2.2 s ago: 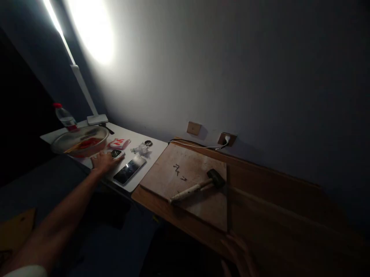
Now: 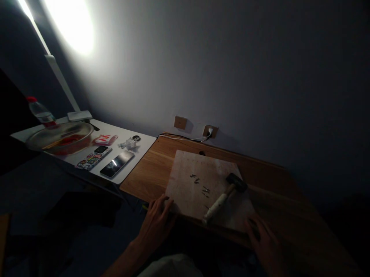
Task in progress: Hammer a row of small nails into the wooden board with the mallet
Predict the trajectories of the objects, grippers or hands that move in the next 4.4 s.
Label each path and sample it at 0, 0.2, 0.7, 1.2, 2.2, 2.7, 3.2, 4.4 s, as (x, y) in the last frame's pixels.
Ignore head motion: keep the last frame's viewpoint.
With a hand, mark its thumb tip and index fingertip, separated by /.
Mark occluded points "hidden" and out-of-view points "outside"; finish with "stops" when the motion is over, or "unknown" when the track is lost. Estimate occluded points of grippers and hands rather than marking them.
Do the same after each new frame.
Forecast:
black rubber mallet with wooden handle: (226, 195) (226, 195) (227, 197) (236, 202) (242, 203) (245, 204) stops
left hand: (171, 213)/(174, 200) (170, 215)/(173, 203) (200, 199)/(198, 176) (213, 213)/(222, 205) (223, 204)/(223, 203) (216, 179)/(220, 175) (224, 165)/(228, 165) (223, 166)/(227, 164)
right hand: (250, 227)/(244, 220) (250, 227)/(247, 222) (218, 201)/(218, 193) (238, 207)/(232, 197) (245, 204)/(241, 197) (249, 204)/(244, 204) (247, 203)/(243, 199) (246, 203)/(244, 200)

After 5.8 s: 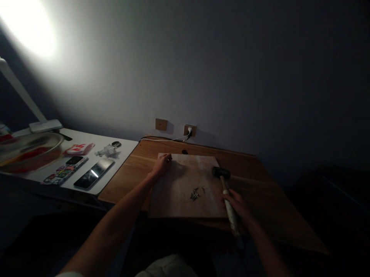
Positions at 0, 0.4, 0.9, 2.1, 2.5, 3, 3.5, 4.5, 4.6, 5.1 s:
black rubber mallet with wooden handle: (226, 193) (226, 193) hidden (181, 167) (182, 167) (182, 167) (182, 168) (197, 169) stops
left hand: (169, 162)/(172, 161) (169, 161)/(172, 160) (169, 162)/(172, 156) (170, 161)/(170, 154) (170, 162)/(170, 154) (170, 162)/(170, 154) (169, 162)/(170, 155) (185, 189)/(188, 183) (188, 198)/(191, 192) (187, 196)/(188, 196)

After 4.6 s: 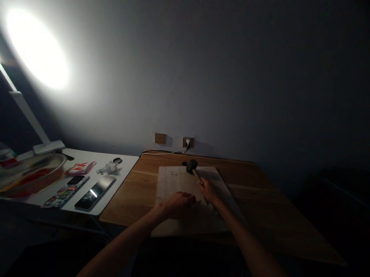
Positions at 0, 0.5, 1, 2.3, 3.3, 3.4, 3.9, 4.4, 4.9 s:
black rubber mallet with wooden handle: (199, 180) (200, 181) (200, 180) (200, 181) (189, 179) (189, 179) (198, 181) (207, 184) (208, 183)
left hand: (192, 212)/(194, 205) (190, 210)/(191, 210) (179, 181)/(183, 178) (175, 174)/(178, 168) (175, 173)/(176, 166) (175, 173)/(176, 167) (179, 176)/(180, 169) (197, 211)/(198, 212) (188, 192)/(192, 193)
right hand: (197, 181)/(196, 182) (198, 181)/(195, 181) (197, 180)/(195, 180) (196, 182)/(195, 183) (187, 183)/(187, 181) (187, 182)/(187, 180) (195, 183)/(195, 184) (204, 182)/(206, 188) (204, 182)/(206, 188)

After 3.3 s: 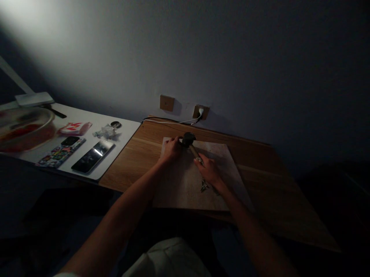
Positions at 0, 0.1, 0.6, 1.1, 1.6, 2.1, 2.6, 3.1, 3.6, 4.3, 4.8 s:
black rubber mallet with wooden handle: (197, 155) (197, 155) (207, 158) (217, 163) (218, 162) (217, 162) (218, 162) (218, 161) (217, 163) (203, 158) (202, 159)
small metal nail: hidden hidden hidden hidden (200, 168) (190, 142) (190, 144) (188, 146) (188, 146) hidden hidden
left hand: (180, 146)/(182, 139) (180, 146)/(182, 139) (185, 150)/(187, 142) (201, 188)/(202, 189) (194, 169)/(198, 170) (186, 146)/(192, 142) (186, 146)/(193, 143) (186, 148)/(190, 140) stops
right hand: (194, 159)/(194, 156) (194, 159)/(193, 155) (204, 161)/(202, 161) (214, 161)/(214, 167) (214, 161)/(214, 166) (215, 161)/(214, 165) (215, 160)/(215, 165) (215, 160)/(214, 165) (214, 161)/(213, 165) (200, 159)/(198, 160) (198, 160)/(196, 159)

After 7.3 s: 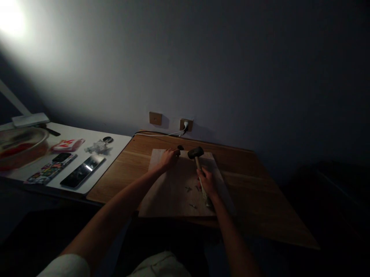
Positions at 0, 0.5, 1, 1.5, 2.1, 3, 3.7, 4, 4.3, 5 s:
small metal nail: hidden hidden hidden hidden hidden hidden hidden (192, 175) (188, 164) (185, 156)
left hand: (176, 156)/(180, 156) (177, 157)/(179, 157) (177, 157)/(181, 156) (177, 157)/(180, 155) (177, 157)/(180, 149) (177, 158)/(179, 150) (188, 190)/(190, 189) (186, 181)/(190, 181) (183, 169)/(188, 168) (184, 158)/(188, 157)
right hand: (197, 168)/(197, 173) (197, 168)/(197, 174) (196, 168)/(197, 174) (195, 169)/(196, 174) (191, 169)/(190, 170) (193, 169)/(192, 171) (201, 169)/(201, 174) stops

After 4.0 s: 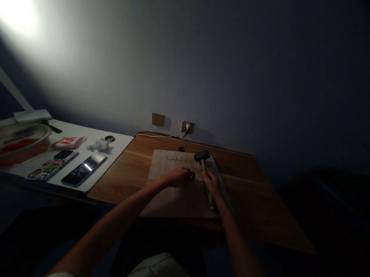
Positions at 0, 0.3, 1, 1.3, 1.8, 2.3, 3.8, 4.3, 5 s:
black rubber mallet with wooden handle: (205, 173) (206, 173) (206, 173) (206, 173) (201, 170) (198, 169) (209, 174) (210, 174) (207, 172)
small metal nail: (193, 176) (189, 165) (186, 158) (186, 158) (186, 158) (186, 157) hidden hidden hidden
left hand: (187, 182)/(191, 182) (184, 171)/(189, 170) (185, 159)/(189, 158) (185, 159)/(188, 158) (183, 159)/(187, 152) (184, 159)/(187, 152) (190, 160)/(192, 160) (190, 159)/(192, 158) (189, 159)/(192, 152)
right hand: (202, 171)/(203, 177) (203, 171)/(202, 175) (203, 170)/(203, 176) (202, 171)/(202, 176) (197, 170)/(196, 171) (195, 170)/(194, 170) (207, 171)/(205, 176) (207, 171)/(207, 177) (204, 171)/(202, 173)

